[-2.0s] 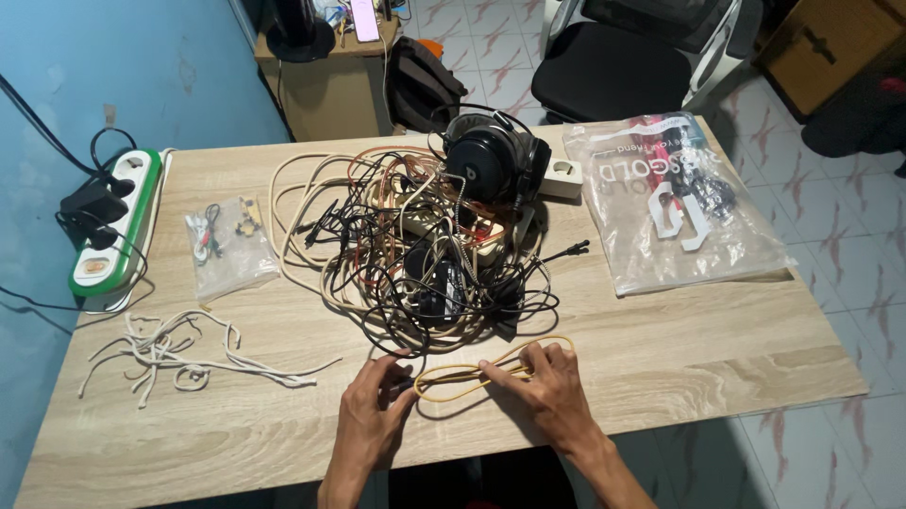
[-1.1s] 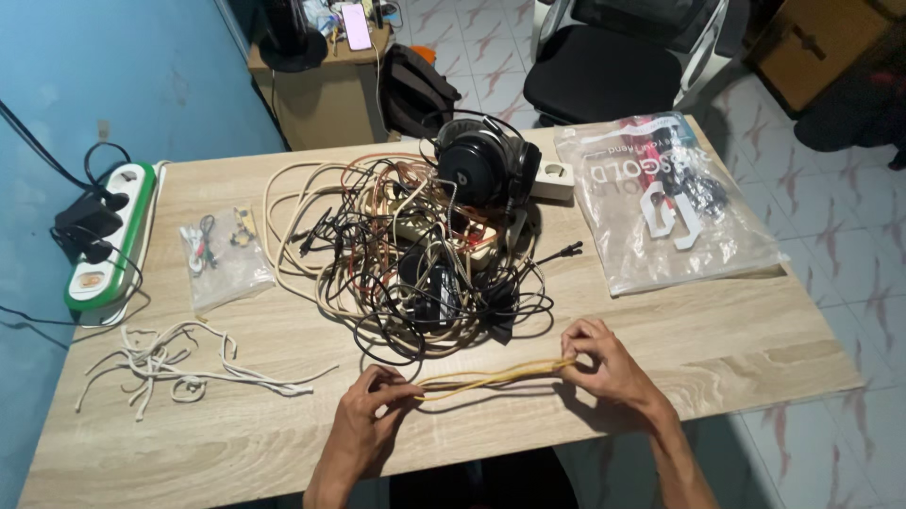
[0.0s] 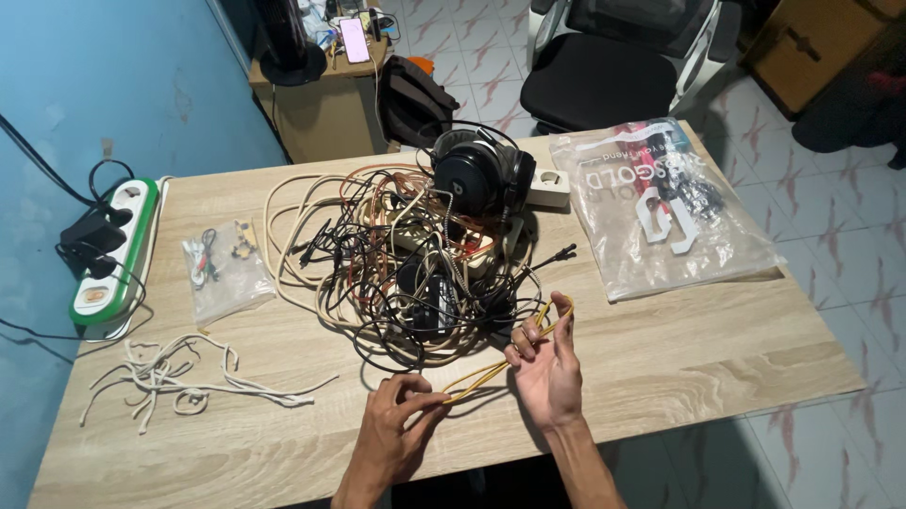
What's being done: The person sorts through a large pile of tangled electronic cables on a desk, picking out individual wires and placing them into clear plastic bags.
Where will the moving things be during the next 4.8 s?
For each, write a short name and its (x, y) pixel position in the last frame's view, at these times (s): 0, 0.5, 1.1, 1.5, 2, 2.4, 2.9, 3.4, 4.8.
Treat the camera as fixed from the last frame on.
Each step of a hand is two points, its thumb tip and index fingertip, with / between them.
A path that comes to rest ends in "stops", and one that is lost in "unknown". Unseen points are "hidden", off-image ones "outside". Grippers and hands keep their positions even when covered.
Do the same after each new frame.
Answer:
yellow cable: (504, 363) (510, 364) (527, 367) (543, 364) (555, 360) (558, 351) (548, 353) (536, 363) (484, 378)
left hand: (445, 412)/(446, 395) (471, 394)/(476, 376) (483, 412)/(502, 400) (497, 420)/(500, 400) (500, 407)/(497, 389) (492, 395)/(493, 382) (493, 398)/(492, 378) (476, 393)/(481, 376) (462, 389)/(464, 372)
right hand: (569, 318)/(554, 295) (569, 321)/(552, 296) (582, 318)/(569, 279) (596, 317)/(585, 297) (605, 316)/(589, 302) (598, 326)/(578, 306) (553, 340)/(553, 320) (545, 339)/(538, 322) (525, 402)/(499, 364)

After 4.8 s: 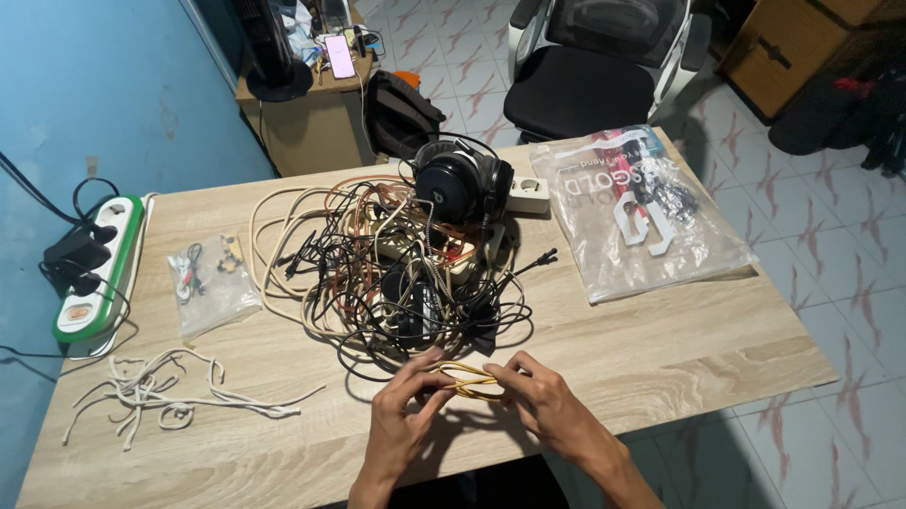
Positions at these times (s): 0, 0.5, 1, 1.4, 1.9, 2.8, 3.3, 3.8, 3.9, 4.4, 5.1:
yellow cable: (471, 380) (472, 391) (501, 385) (505, 397) (508, 400) (423, 377) (362, 388) (332, 414) (322, 419) (272, 407) (201, 417)
left hand: (450, 391)/(452, 375) (446, 402)/(447, 381) (483, 407)/(478, 391) (495, 424)/(480, 377) (505, 424)/(504, 396) (412, 402)/(413, 383) (350, 415)/(353, 399) (347, 429)/(353, 455) (338, 434)/(337, 466) (270, 431)/(290, 456) (202, 430)/(216, 432)
right hand: (512, 402)/(485, 366) (512, 401)/(481, 364) (547, 359)/(513, 357) (557, 341)/(526, 376) (550, 334)/(531, 378) (426, 352)/(434, 369) (356, 361)/(367, 378) (319, 393)/(330, 403) (309, 397)/(319, 408) (247, 387)/(264, 395) (179, 377)/(196, 388)

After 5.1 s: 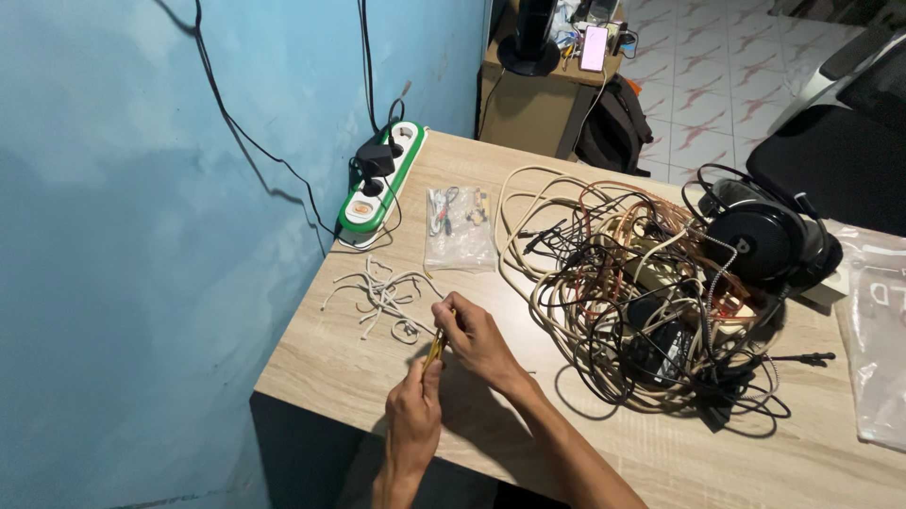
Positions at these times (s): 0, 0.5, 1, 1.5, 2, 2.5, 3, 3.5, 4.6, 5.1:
yellow cable: (436, 349) (393, 339) (359, 332) (401, 327) (439, 329) (480, 327) (443, 325) (543, 369) (615, 397) (617, 401)
short white string: (405, 331) (405, 331) (412, 333) (447, 320) (479, 354) (512, 359) (612, 323) (588, 370) (603, 391) (610, 395)
left hand: (437, 363)/(437, 367) (389, 363)/(411, 375) (362, 354)/(385, 365) (407, 351)/(428, 348) (445, 351)/(467, 357) (480, 352)/(495, 363) (451, 359)/(464, 368) (516, 366)/(555, 393) (596, 393)/(581, 382) (603, 401)/(579, 367)
right hand: (436, 308)/(439, 322) (442, 299)/(434, 302) (421, 320)/(419, 314) (455, 313)/(460, 313) (488, 344)/(486, 338) (514, 356)/(515, 350) (634, 306)/(623, 310) (603, 366)/(590, 355) (671, 370)/(607, 339) (677, 384)/(643, 330)

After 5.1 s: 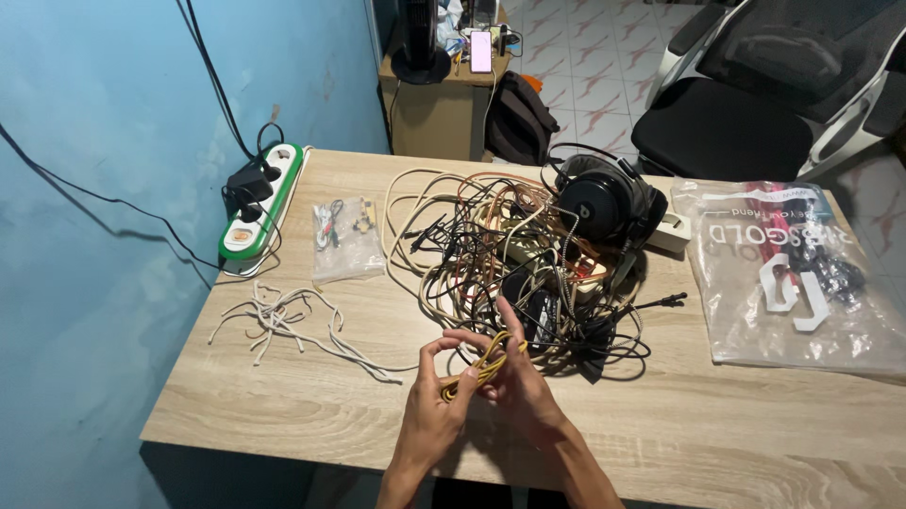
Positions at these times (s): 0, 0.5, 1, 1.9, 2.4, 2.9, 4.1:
yellow cable: (484, 366) (491, 363) (491, 362) (558, 435) (519, 381) (535, 400) (533, 411)
short white string: (478, 362) (478, 366) (475, 366) (536, 415) (512, 396) (523, 403) (529, 400)
left hand: (472, 369)/(454, 343) (472, 368)/(476, 359) (461, 352)/(460, 357) (525, 445)/(525, 432) (492, 386)/(487, 379) (517, 409)/(515, 398) (522, 411)/(524, 398)
right hand: (519, 337)/(504, 298) (487, 366)/(502, 295) (492, 367)/(503, 300) (538, 382)/(537, 379) (533, 431)/(531, 422) (529, 395)/(529, 392) (536, 396)/(533, 388)

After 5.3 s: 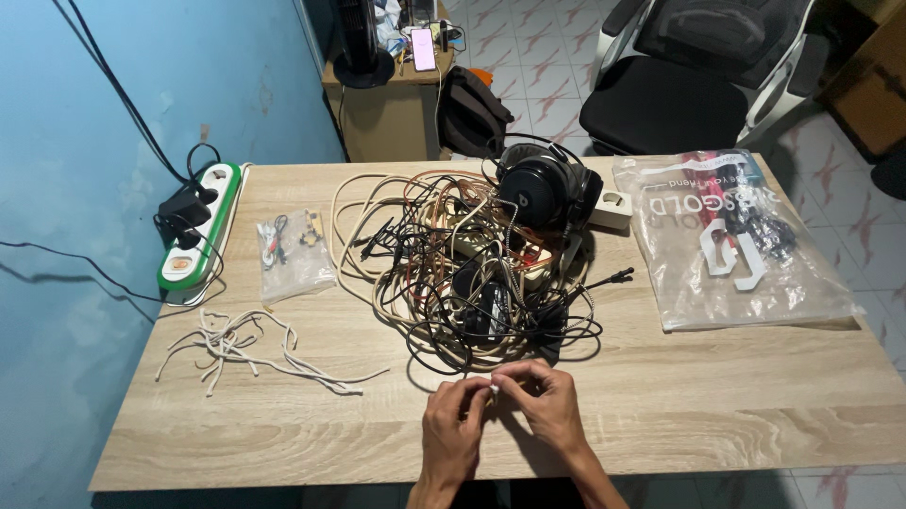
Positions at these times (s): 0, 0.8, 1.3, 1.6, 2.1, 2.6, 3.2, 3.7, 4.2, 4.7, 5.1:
yellow cable: (493, 400) (490, 422) (489, 408) (490, 409) (492, 410) (497, 407) (501, 403) (501, 402) (503, 404) (501, 398) (491, 417)
short white string: (494, 387) (494, 385) (497, 377) (499, 382) (491, 387) (490, 386) (497, 391) (500, 395) (502, 403) (504, 404) (490, 419)
left hand: (486, 393)/(487, 385) (494, 399)/(485, 366) (493, 386)/(492, 378) (494, 386)/(494, 379) (500, 403)/(493, 378) (489, 392)/(481, 377) (488, 390)/(494, 376) (488, 395)/(484, 392) (477, 407)/(471, 405) (490, 422)/(487, 413) (470, 388)/(467, 359)
right hand: (499, 380)/(495, 375) (496, 383)/(491, 364) (505, 368)/(492, 353) (501, 394)/(494, 371) (502, 392)/(497, 385) (504, 403)/(497, 390) (499, 407)/(498, 393) (511, 403)/(514, 390) (530, 402)/(536, 395) (506, 429)/(525, 401) (509, 434)/(508, 410)

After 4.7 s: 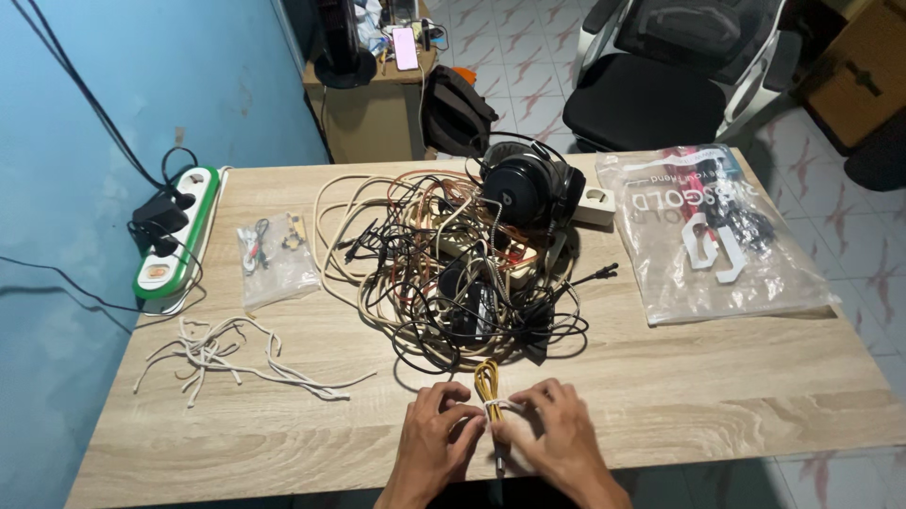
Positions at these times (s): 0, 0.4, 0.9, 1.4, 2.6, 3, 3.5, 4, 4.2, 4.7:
yellow cable: (491, 399) (481, 417) (494, 390) (496, 383) (494, 388) (463, 378) (424, 381) (384, 367) (378, 354) (385, 337)
short white string: (494, 404) (481, 420) (491, 390) (495, 386) (494, 388) (458, 378) (418, 380) (376, 367) (375, 355) (380, 338)
left hand: (480, 423)/(478, 414) (460, 389)/(456, 360) (457, 388)/(455, 366) (468, 390)/(460, 365) (456, 386)/(461, 382) (423, 382)/(429, 374) (383, 378)/(386, 364) (341, 356)/(343, 342) (309, 330)/(311, 325) (288, 299)/(283, 293)
right hand: (497, 429)/(515, 401) (500, 434)/(498, 411) (516, 407)/(509, 375) (522, 394)/(516, 372) (530, 389)/(526, 373) (507, 380)/(500, 361) (472, 383)/(466, 362) (434, 382)/(425, 355) (427, 364)/(424, 343) (432, 353)/(430, 333)

